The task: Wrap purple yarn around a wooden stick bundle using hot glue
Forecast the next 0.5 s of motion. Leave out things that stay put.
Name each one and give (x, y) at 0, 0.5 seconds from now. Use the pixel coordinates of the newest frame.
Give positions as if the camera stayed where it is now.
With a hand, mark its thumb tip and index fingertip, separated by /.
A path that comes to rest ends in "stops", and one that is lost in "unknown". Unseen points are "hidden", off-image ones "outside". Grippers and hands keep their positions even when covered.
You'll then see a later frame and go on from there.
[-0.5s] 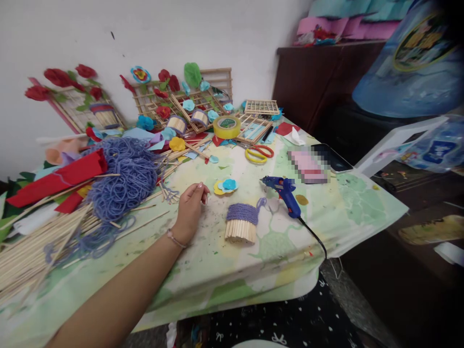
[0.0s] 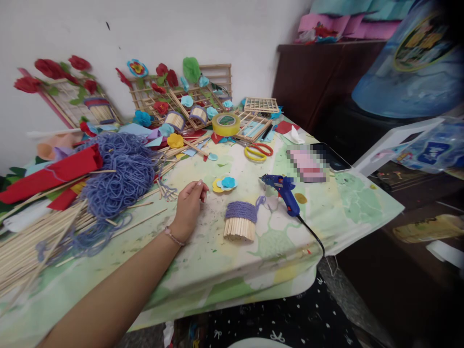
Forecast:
left hand: (203, 181)/(208, 190) (215, 186)/(225, 195)

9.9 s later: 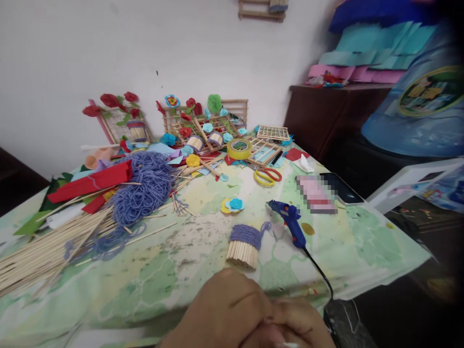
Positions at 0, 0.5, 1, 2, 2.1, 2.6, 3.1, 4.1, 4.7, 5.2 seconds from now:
wooden stick bundle wrapped with purple yarn: (244, 246) (244, 246) (255, 247) (243, 233) (244, 232) (243, 231) (243, 230) (243, 230) (244, 230) (244, 234)
blue hot glue gun: (289, 217) (289, 217) (289, 217) (305, 208) (305, 211) (287, 240) (281, 239) (282, 237) (282, 236) (315, 207)
left hand: (277, 334)/(264, 325) (286, 304)/(281, 304) (259, 277)/(261, 232) (237, 212)/(244, 223) (240, 213)/(242, 222) (238, 214)/(234, 226) (239, 214)/(236, 226) (238, 216)/(237, 228) (238, 215)/(236, 227) (240, 218)/(234, 229)

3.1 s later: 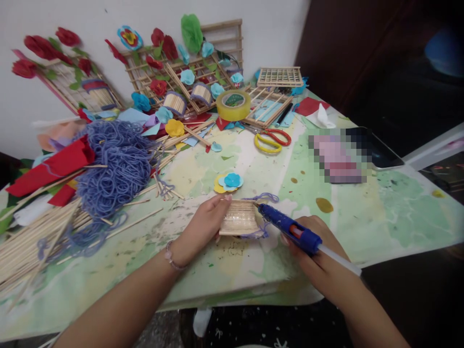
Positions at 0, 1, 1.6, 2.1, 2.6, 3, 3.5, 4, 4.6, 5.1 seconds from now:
wooden stick bundle wrapped with purple yarn: (239, 218) (240, 218) (240, 218) (241, 224) (240, 230) (240, 240) (243, 233) (245, 235) (250, 243) (250, 248)
blue hot glue gun: (291, 228) (293, 227) (293, 226) (344, 182) (321, 183) stops
left hand: (234, 196)/(233, 210) (234, 199)/(233, 212) (233, 198)/(232, 211) (236, 202)/(230, 215) (237, 206)/(231, 218) (239, 209)/(231, 223) (238, 206)/(229, 222) (239, 206)/(230, 222) (236, 213)/(232, 230) (237, 215)/(232, 233)
right hand: (291, 237)/(290, 242) (290, 235)/(297, 244) (290, 234)/(296, 242) (320, 192)/(323, 196) (324, 230)/(315, 216) (275, 217)/(275, 227) (277, 224)/(277, 232) (269, 227)/(271, 240) (271, 234)/(276, 242) (270, 232)/(277, 224)

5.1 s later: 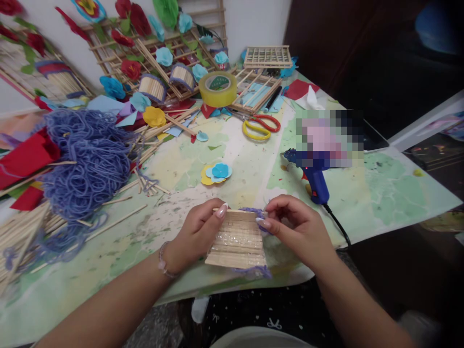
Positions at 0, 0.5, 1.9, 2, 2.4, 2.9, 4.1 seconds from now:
wooden stick bundle wrapped with purple yarn: (236, 240) (236, 241) (245, 228) (245, 220) (245, 212) stops
left hand: (225, 207)/(220, 225) (225, 205)/(221, 224) (223, 222)/(232, 216) (226, 227)/(234, 213) (224, 213)/(243, 203) (224, 216)/(244, 206) (228, 219)/(246, 205)
right hand: (259, 221)/(266, 213) (262, 217)/(276, 209) (298, 209)/(286, 213) (298, 208)/(287, 213) (269, 227)/(267, 195) (259, 237)/(252, 203) (264, 237)/(251, 205)

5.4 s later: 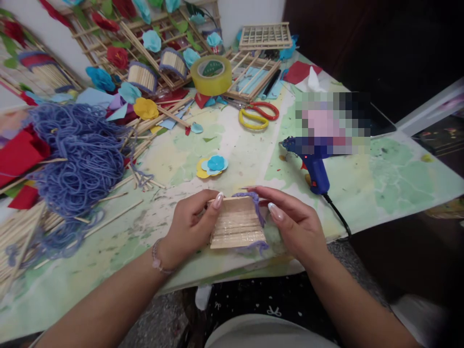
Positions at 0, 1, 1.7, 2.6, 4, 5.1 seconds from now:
wooden stick bundle wrapped with purple yarn: (238, 222) (234, 230) (235, 230) (233, 230) (231, 235) (232, 237)
left hand: (221, 198)/(223, 205) (229, 203)/(222, 219) (229, 202)/(224, 218) (231, 202)/(226, 216) (230, 202)/(223, 217) (232, 206)/(226, 222)
right hand: (270, 209)/(260, 189) (257, 209)/(255, 201) (269, 227)/(260, 227) (270, 250)/(248, 245) unknown

